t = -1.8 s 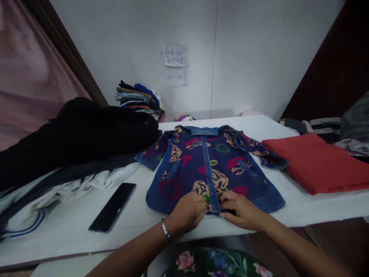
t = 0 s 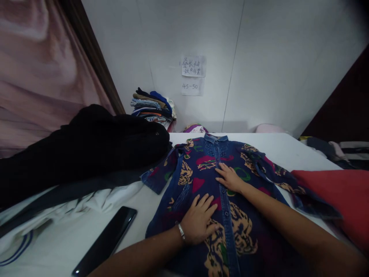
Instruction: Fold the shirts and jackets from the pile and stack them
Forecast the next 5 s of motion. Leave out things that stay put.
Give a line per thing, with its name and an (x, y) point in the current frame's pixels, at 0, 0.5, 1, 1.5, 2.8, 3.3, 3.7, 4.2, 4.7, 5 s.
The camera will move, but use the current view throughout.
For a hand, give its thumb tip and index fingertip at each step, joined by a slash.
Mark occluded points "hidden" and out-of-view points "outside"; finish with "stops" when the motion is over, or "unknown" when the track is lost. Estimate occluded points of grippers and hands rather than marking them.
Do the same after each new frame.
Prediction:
navy patterned shirt with denim trim: (222, 189) (224, 192) (223, 193) (220, 189) (228, 194) (230, 197) (234, 198) (224, 194) (213, 195) (211, 194)
left hand: (218, 229)/(219, 206) (188, 190)/(186, 182) (180, 192)/(176, 185) (200, 226)/(197, 209) (262, 211)/(256, 206) (256, 185)/(255, 184) (253, 113)/(252, 117) (217, 93)/(216, 94) (195, 112)/(196, 113) (188, 120)/(189, 120)
right hand: (217, 179)/(214, 171) (233, 211)/(228, 197) (258, 198)/(251, 188) (327, 206)/(325, 198) (280, 213)/(278, 197) (303, 234)/(297, 214) (320, 249)/(312, 225) (249, 260)/(232, 235) (246, 216)/(238, 200) (239, 208)/(234, 195)

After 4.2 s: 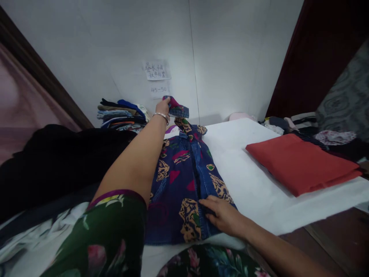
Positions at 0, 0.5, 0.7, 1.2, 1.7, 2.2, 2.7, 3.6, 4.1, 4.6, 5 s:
left hand: (170, 96)/(169, 97) (156, 115)/(157, 116) (150, 124)/(151, 124) (157, 146)/(158, 146) (218, 191)/(217, 187) (206, 174)/(207, 172) (187, 156)/(188, 155) (188, 157)/(188, 155) (190, 157)/(188, 157) (217, 195)/(214, 193) (221, 206)/(218, 201)
right hand: (210, 216)/(196, 204) (209, 188)/(204, 179) (208, 185)/(204, 177) (203, 133)/(200, 136) (198, 133)/(197, 136) (200, 137)/(206, 133) (201, 137)/(204, 132) (193, 148)/(194, 144) (202, 181)/(200, 170) (215, 176)/(211, 169) (219, 178)/(215, 171)

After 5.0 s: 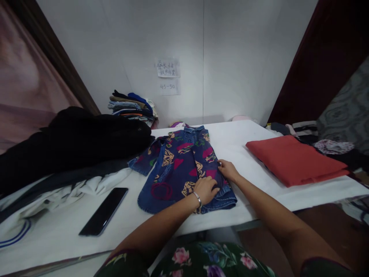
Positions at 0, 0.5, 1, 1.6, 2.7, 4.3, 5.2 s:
navy patterned shirt with denim trim: (186, 166) (185, 167) (185, 168) (185, 166) (184, 164) (202, 169) (198, 166)
left hand: (219, 189)/(217, 186) (226, 212)/(221, 194) (221, 204)/(220, 189) (225, 205)/(219, 191) (204, 195)/(214, 182) (192, 207)/(196, 204) (172, 183)/(170, 174)
right hand: (219, 167)/(216, 162) (217, 171)/(218, 164) (222, 180)/(221, 168) (214, 165)/(211, 160) (210, 146)/(206, 150) (229, 156)/(227, 150) (192, 147)/(189, 147)

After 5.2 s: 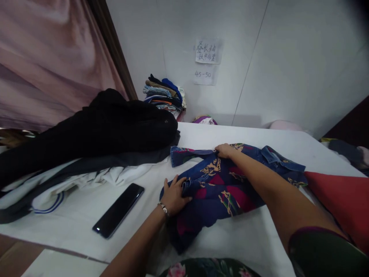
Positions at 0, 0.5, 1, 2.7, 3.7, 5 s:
navy patterned shirt with denim trim: (225, 183) (216, 164) (213, 158) (214, 189) (212, 182) (216, 176)
left hand: (190, 198)/(190, 184) (184, 161)/(186, 153) (177, 150)/(177, 140) (140, 208)/(154, 203) (234, 186)/(231, 182) (242, 182)/(238, 181)
right hand: (220, 155)/(216, 152) (231, 135)/(228, 132) (239, 151)/(236, 146) (308, 214)/(329, 204) (298, 246)/(290, 232) (292, 222)/(282, 217)

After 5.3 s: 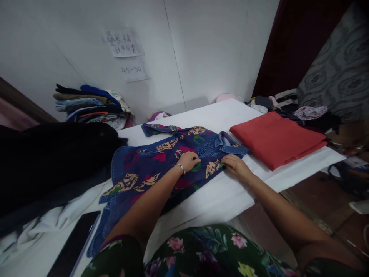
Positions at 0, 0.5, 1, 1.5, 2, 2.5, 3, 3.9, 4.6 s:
left hand: (201, 159)/(199, 161) (198, 156)/(197, 155) (201, 176)/(201, 170) (194, 177)/(198, 176) (189, 168)/(190, 169) (186, 167)/(185, 159) (200, 177)/(201, 166) (173, 163)/(172, 167) (180, 164)/(178, 166)
right hand: (226, 163)/(219, 164) (227, 165)/(221, 162) (231, 160)/(222, 157) (234, 158)/(227, 154) (230, 162)/(223, 158) (213, 174)/(208, 161) (230, 151)/(228, 143) (223, 163)/(223, 154) (197, 179)/(190, 177)

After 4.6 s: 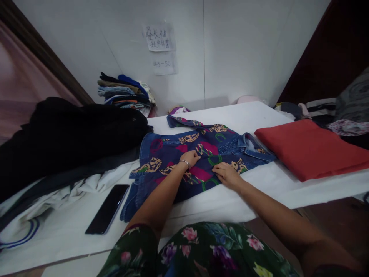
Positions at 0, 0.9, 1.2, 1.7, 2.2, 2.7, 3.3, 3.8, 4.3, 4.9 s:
navy patterned shirt with denim trim: (191, 160) (188, 160) (187, 159) (186, 159) (187, 158) (186, 156) (192, 162) (195, 162) (197, 161) (199, 163)
left hand: (200, 157)/(197, 159) (207, 152)/(203, 156) (205, 151)/(204, 154) (215, 157)/(215, 156) (214, 152)/(211, 155) (223, 153)/(219, 156) (193, 143)/(193, 147) (179, 163)/(177, 166) (168, 167)/(166, 171) (136, 196)/(133, 192)
right hand: (217, 173)/(210, 171) (221, 176)/(214, 177) (222, 177)/(217, 179) (226, 164)/(224, 166) (222, 168)/(226, 173) (225, 166)/(226, 171) (229, 163)/(228, 168) (218, 178)/(211, 178) (216, 181)/(213, 180) (216, 185)/(212, 181)

